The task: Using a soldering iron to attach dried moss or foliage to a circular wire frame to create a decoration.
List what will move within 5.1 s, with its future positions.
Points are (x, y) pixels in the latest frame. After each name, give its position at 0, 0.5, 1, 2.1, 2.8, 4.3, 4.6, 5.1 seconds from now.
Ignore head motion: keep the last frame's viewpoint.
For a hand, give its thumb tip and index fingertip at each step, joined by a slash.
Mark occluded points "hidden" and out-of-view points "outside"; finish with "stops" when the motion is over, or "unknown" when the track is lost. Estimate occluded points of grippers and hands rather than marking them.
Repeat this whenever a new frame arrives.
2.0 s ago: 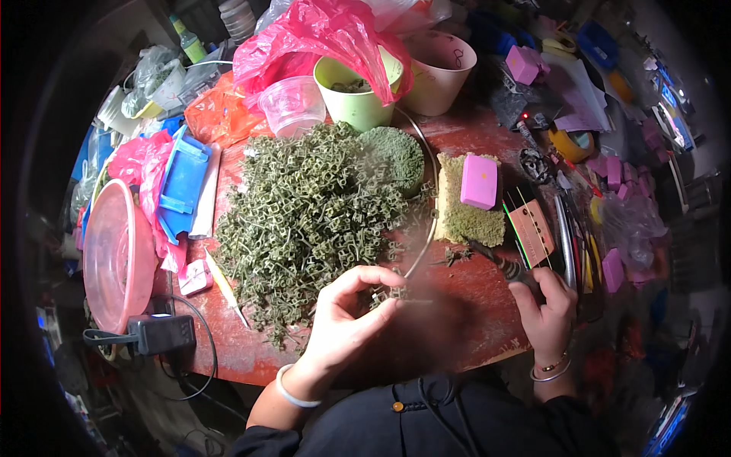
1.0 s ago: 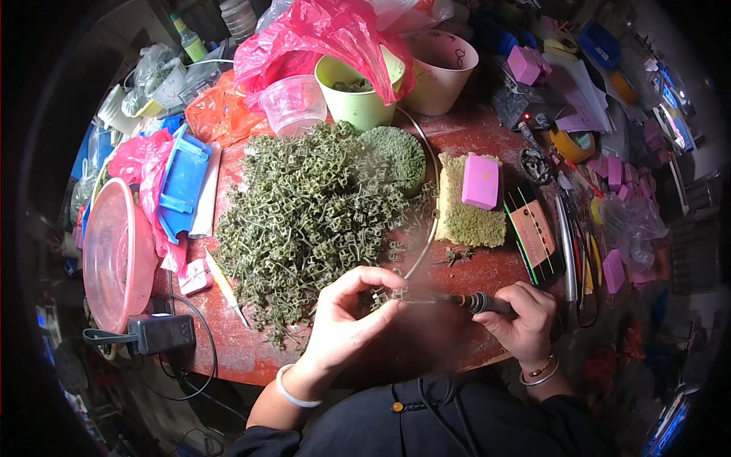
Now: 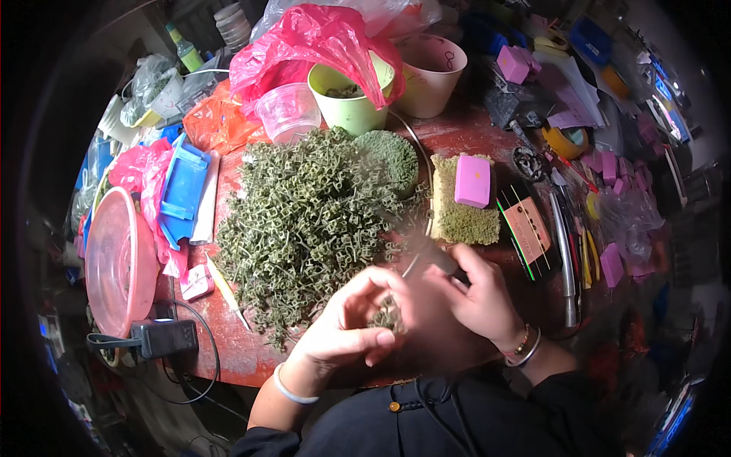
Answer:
black soldering iron: (436, 258) (384, 249) (438, 223) (489, 294) (474, 300) (465, 303) (462, 302) (502, 269)
small bunch of green sprigs: (386, 318) (361, 329) (368, 288) (385, 292) stops
left hand: (391, 334)/(395, 297) (360, 340)/(361, 330) (389, 293)/(383, 264) (396, 302)/(392, 282) (399, 303)/(393, 284) (390, 303)/(390, 280) stops
right hand: (429, 277)/(448, 269) (399, 277)/(411, 259) (425, 271)/(439, 261) (482, 304)/(512, 290) (466, 313)/(499, 303) (458, 320)/(490, 302) (456, 318)/(486, 302) (494, 281)/(521, 279)

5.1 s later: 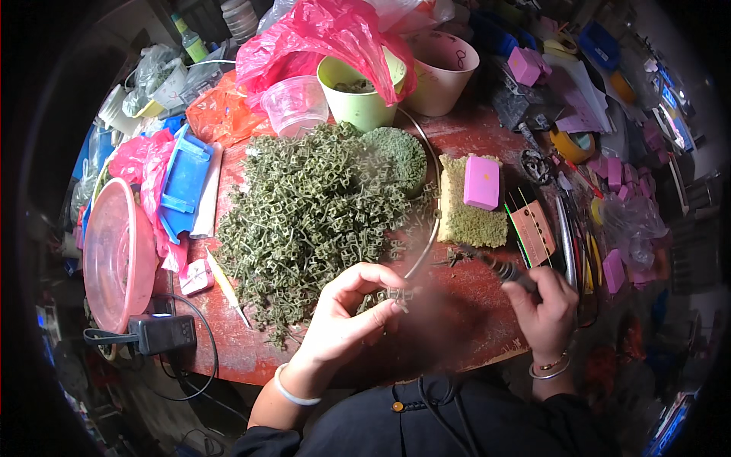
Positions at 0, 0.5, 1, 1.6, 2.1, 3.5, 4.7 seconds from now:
black soldering iron: (508, 272) (483, 299) (472, 302) (468, 303) (476, 303) (395, 231) (441, 228)
small bunch of green sprigs: (387, 297) (378, 287) (382, 290) (382, 293) (382, 293) (362, 308) (371, 293)
left hand: (395, 303)/(394, 281) (381, 296)/(379, 275) (383, 297)/(381, 281) (393, 302)/(382, 280) (393, 302)/(383, 281) (367, 293)/(373, 283) (402, 301)/(394, 277)
right hand: (500, 284)/(527, 283) (472, 312)/(502, 298) (462, 318)/(493, 302) (461, 318)/(493, 304) (464, 318)/(496, 306) (419, 252)/(433, 240) (426, 272)/(438, 262)

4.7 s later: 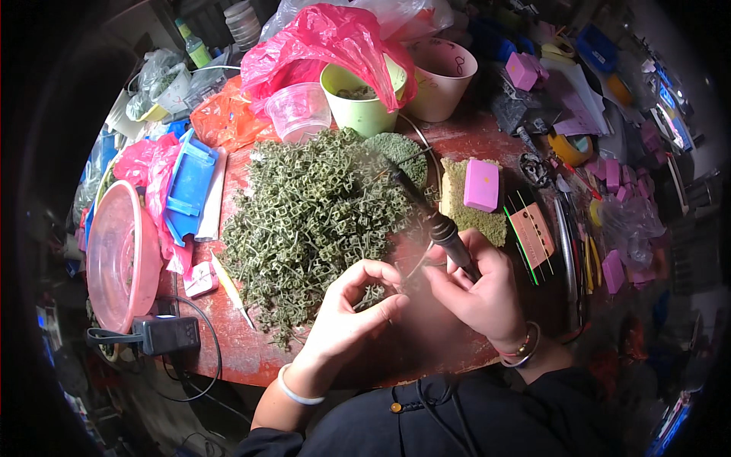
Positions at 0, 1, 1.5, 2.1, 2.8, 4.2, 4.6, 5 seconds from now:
black soldering iron: (442, 230) (452, 280) (469, 297) (469, 297) (469, 296) (462, 301) (482, 295) (511, 257)
small bunch of green sprigs: (375, 294) (380, 289) (381, 287) (382, 287) (382, 287) (386, 293) stops
right hand: (428, 273)/(439, 263) (449, 299)/(468, 281) (463, 309)/(489, 300) unknown

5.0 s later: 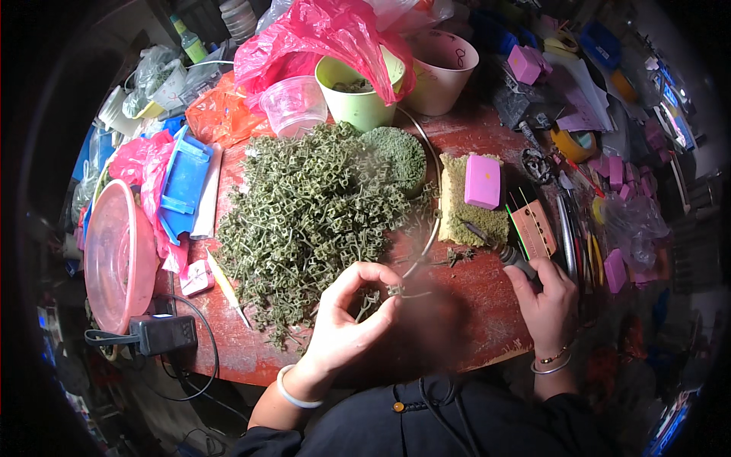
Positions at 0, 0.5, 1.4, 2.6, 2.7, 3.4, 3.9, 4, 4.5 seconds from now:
black soldering iron: (511, 256) (478, 287) (407, 242) (433, 294) (433, 293) (437, 279) (465, 288) (468, 293) (458, 298)
left hand: (396, 301)/(393, 284) (393, 296)/(391, 279) (387, 287)/(384, 280) (387, 293)/(391, 278) (388, 296)/(392, 279) (408, 314)/(407, 298) (368, 284)/(377, 267) stops
right hand: (508, 267)/(529, 269) (470, 303)/(498, 294) (428, 261)/(437, 249) (420, 310)/(433, 298) (419, 310)/(432, 298) (423, 308)/(441, 297) (457, 304)/(477, 286) (459, 307)/(481, 290) (454, 311)/(483, 298)

